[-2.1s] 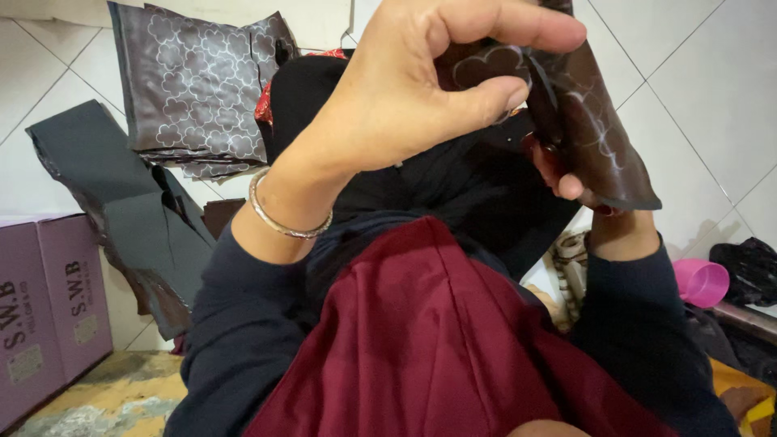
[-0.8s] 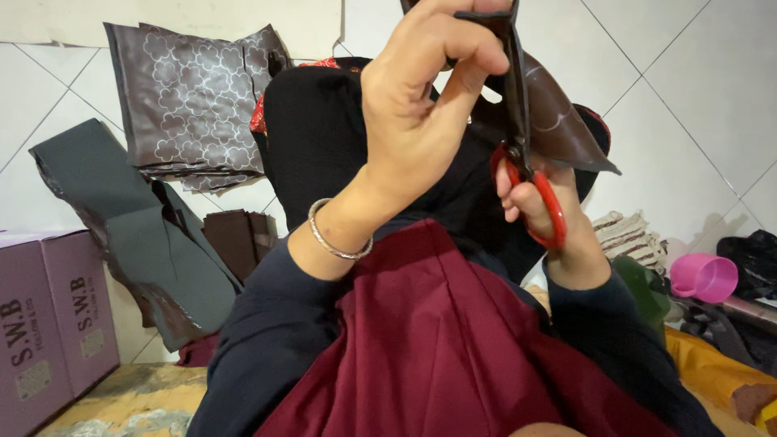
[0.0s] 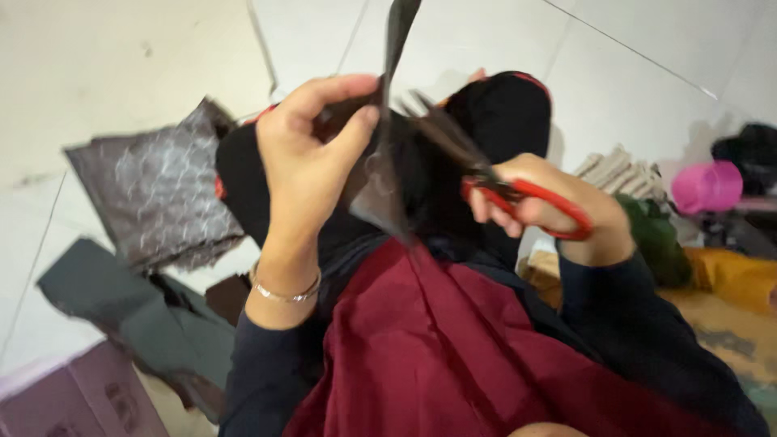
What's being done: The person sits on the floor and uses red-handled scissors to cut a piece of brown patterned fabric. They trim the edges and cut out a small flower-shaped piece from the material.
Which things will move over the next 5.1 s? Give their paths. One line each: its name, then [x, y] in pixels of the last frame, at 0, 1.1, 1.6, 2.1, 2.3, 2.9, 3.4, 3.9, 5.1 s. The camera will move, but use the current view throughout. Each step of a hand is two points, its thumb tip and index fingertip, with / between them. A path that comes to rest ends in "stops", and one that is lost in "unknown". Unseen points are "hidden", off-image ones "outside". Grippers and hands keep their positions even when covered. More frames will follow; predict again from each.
red-handled scissors: [492, 180] [469, 131] [496, 171] [503, 171] [503, 169] [522, 161] [527, 161] [525, 160] [505, 166]
brown flower-patterned fabric sheet: [382, 134] [432, 133] [403, 132] [397, 130] [401, 135] [400, 146] [404, 148] stops
left hand: [373, 110]/[370, 83] [422, 130]/[417, 106] [398, 104]/[390, 84] [385, 103]/[362, 76] [388, 104]/[365, 71] [392, 111]/[370, 73] [391, 114]/[373, 74] [389, 114]/[366, 76] [397, 111]/[368, 86]
right hand: [544, 209]/[488, 204] [438, 175]/[455, 156] [511, 203]/[500, 206] [519, 196]/[518, 208] [522, 195]/[524, 208] [544, 204]/[545, 204] [535, 206]/[557, 198] [537, 203]/[555, 195] [534, 197]/[519, 203]

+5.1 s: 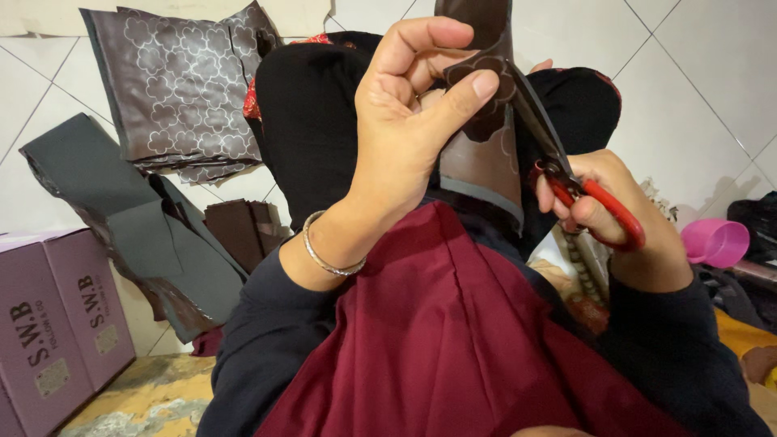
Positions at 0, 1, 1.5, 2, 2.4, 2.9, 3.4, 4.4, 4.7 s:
red-handled scissors: [560, 172] [550, 177] [552, 181] [559, 177] [550, 173] [543, 179] [557, 179] [562, 172] [569, 174]
brown flower-patterned fabric sheet: [483, 127] [487, 124] [485, 125] [489, 126] [494, 124] [484, 126] [472, 59] [506, 74] [491, 63]
left hand: [486, 83]/[464, 47] [488, 102]/[473, 63] [491, 109]/[477, 65] [500, 111]/[486, 51] [503, 106]/[491, 55] [496, 104]/[499, 94] [501, 117]/[504, 109] [519, 110]/[520, 93] [514, 118]/[515, 107]
right hand: [589, 211]/[554, 211] [572, 222]/[541, 207] [569, 222]/[549, 205] [580, 230]/[547, 199] [562, 218]/[541, 196] [559, 226]/[527, 202] [571, 226]/[550, 199] [573, 217]/[547, 187] [578, 221]/[559, 188]

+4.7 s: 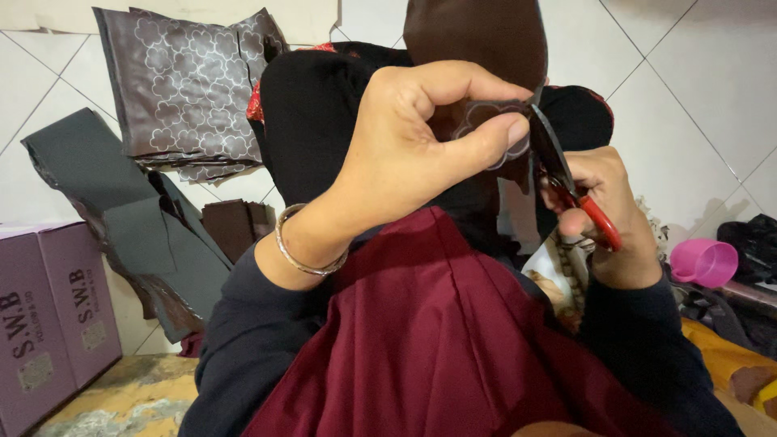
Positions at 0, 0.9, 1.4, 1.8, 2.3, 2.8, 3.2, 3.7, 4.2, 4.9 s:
red-handled scissors: [566, 186] [576, 179] [562, 182] [567, 187] [577, 183] [585, 191] [589, 190] [583, 191] stops
brown flower-patterned fabric sheet: [495, 73] [493, 67] [498, 67] [501, 82] [503, 103] [498, 97] [507, 103] [508, 108] [505, 108] [500, 111]
left hand: [516, 126]/[517, 115] [508, 123]/[512, 100] [512, 117]/[527, 92] [510, 132]/[542, 86] [506, 132]/[537, 85] [502, 124]/[526, 79] [506, 139]/[544, 84] [507, 141]/[541, 82] [507, 140]/[540, 81] [496, 150]/[532, 87]
right hand: [574, 231]/[556, 200] [579, 230]/[565, 191] [574, 227]/[545, 198] [578, 234]/[559, 205] [581, 230]/[569, 207] [621, 242]/[590, 226] [619, 242]/[594, 225] [607, 242]/[581, 223] [600, 237]/[575, 222] [604, 238]/[585, 222]

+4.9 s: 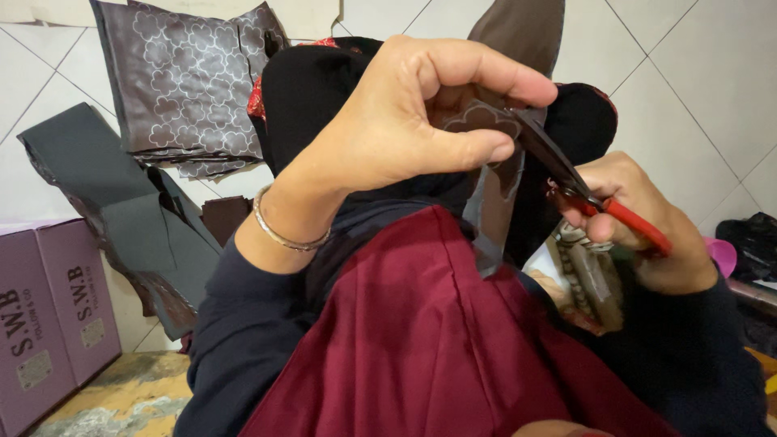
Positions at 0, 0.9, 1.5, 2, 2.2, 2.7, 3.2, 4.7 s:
red-handled scissors: [580, 192] [610, 171] [582, 101] [604, 67] [605, 68] [595, 79] [586, 80] [585, 86]
brown flower-patterned fabric sheet: [507, 112] [453, 146] [364, 132] stops
small brown flower-shaped cutout: hidden [419, 112] [462, 78] [495, 93] [493, 93] [490, 86] [477, 93] [462, 82]
left hand: [501, 150]/[539, 86] [433, 132]/[450, 96] [457, 69]/[452, 35] [478, 95]/[485, 67] [469, 93]/[486, 79] [462, 79]/[466, 80] [455, 78]/[461, 82] [442, 84]/[458, 74]
right hand: [607, 239]/[587, 221] [636, 221]/[581, 202] [509, 140]/[535, 108] [520, 87]/[549, 79] [522, 85]/[550, 81] [510, 102]/[538, 87] [504, 101]/[525, 90] [506, 110]/[525, 97]

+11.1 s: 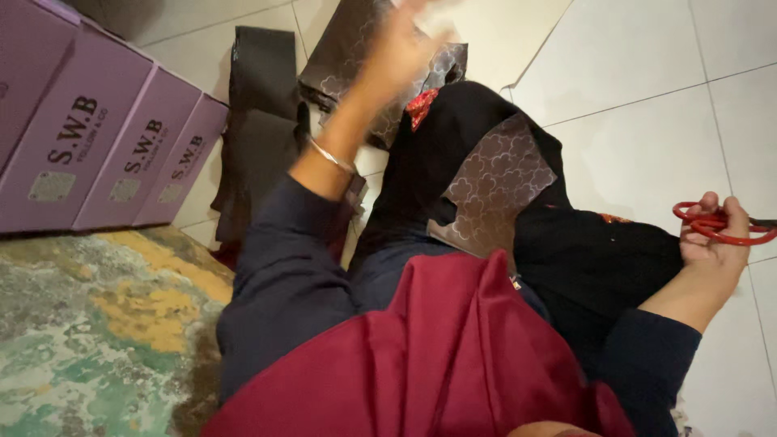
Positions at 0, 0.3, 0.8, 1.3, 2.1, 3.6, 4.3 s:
red-handled scissors: [732, 226] [744, 224] [761, 226] [769, 229] [762, 225] [736, 254] [622, 274]
brown flower-patterned fabric sheet: [495, 188] [495, 188] [495, 188] [495, 188] [495, 188] [582, 195] [516, 135]
left hand: [460, 13]/outside [504, 176]/[504, 104] [492, 188]/[506, 108] [492, 188]/[506, 108] [501, 162]/[502, 135] [542, 189]/[553, 180] [553, 161]/[551, 146]
right hand: [745, 174]/[734, 177] [746, 175]/[738, 182] [752, 176]/[747, 180] [765, 177]/[755, 181] [762, 165]/[768, 176] [701, 201]/[740, 203] [589, 288]/[595, 278]

